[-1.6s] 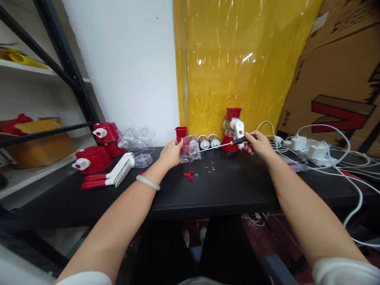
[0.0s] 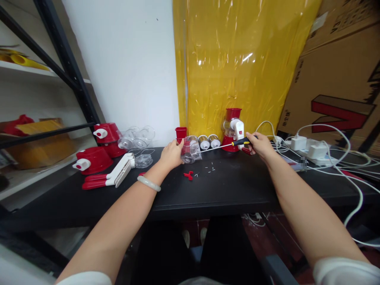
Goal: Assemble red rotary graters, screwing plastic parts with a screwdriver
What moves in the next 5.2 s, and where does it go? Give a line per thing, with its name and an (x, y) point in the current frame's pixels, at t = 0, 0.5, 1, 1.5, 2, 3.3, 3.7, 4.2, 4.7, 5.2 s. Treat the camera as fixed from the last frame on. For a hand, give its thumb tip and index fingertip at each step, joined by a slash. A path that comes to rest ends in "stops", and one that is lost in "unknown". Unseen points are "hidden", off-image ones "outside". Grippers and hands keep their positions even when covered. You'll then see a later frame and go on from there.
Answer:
long screwdriver with black and yellow handle: (236, 142) (240, 142) (247, 142) (241, 147) (241, 147) (241, 143) stops
left hand: (183, 162)/(184, 140) (188, 164)/(187, 141) (188, 163)/(187, 146) (189, 163)/(187, 146) (190, 165)/(188, 146) (205, 160)/(202, 161) stops
right hand: (244, 132)/(250, 139) (252, 133)/(253, 137) (262, 128)/(263, 134) (252, 132)/(254, 137) (251, 132)/(254, 137) (255, 130)/(257, 136) (254, 131)/(255, 134) stops

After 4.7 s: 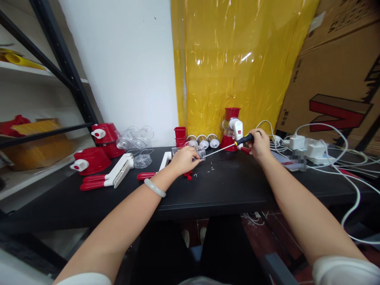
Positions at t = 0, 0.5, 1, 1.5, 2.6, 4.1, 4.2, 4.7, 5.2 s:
long screwdriver with black and yellow handle: (238, 142) (238, 142) (238, 142) (238, 142) (238, 142) (248, 139) (247, 140) (243, 140) (243, 140)
left hand: (201, 160)/(199, 161) (201, 160)/(199, 161) (201, 160)/(199, 161) (201, 161)/(199, 161) (202, 161)/(200, 161) (189, 159)/(191, 143) (189, 157)/(189, 143) stops
right hand: (251, 133)/(252, 133) (251, 133)/(251, 134) (251, 133)/(251, 134) (251, 133)/(251, 134) (250, 133)/(251, 134) (269, 127)/(269, 133) (268, 127)/(267, 133) (262, 128)/(264, 134) (260, 129)/(262, 134)

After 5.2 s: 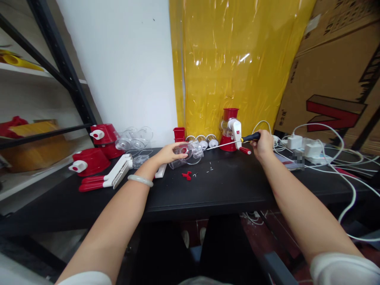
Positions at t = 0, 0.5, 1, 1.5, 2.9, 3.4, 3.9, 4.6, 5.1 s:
right hand: (258, 129)/(260, 134) (256, 129)/(258, 136) (253, 130)/(255, 135) (251, 128)/(254, 134) (257, 129)/(250, 132) stops

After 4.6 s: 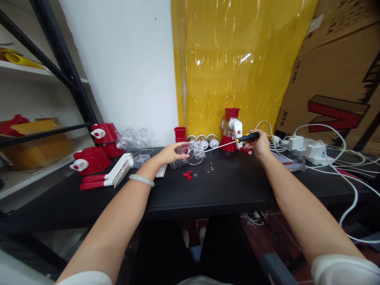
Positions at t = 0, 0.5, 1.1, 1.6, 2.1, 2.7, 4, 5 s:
right hand: (258, 127)/(250, 132) (258, 127)/(249, 133) (257, 128)/(249, 133) (251, 130)/(251, 130) stops

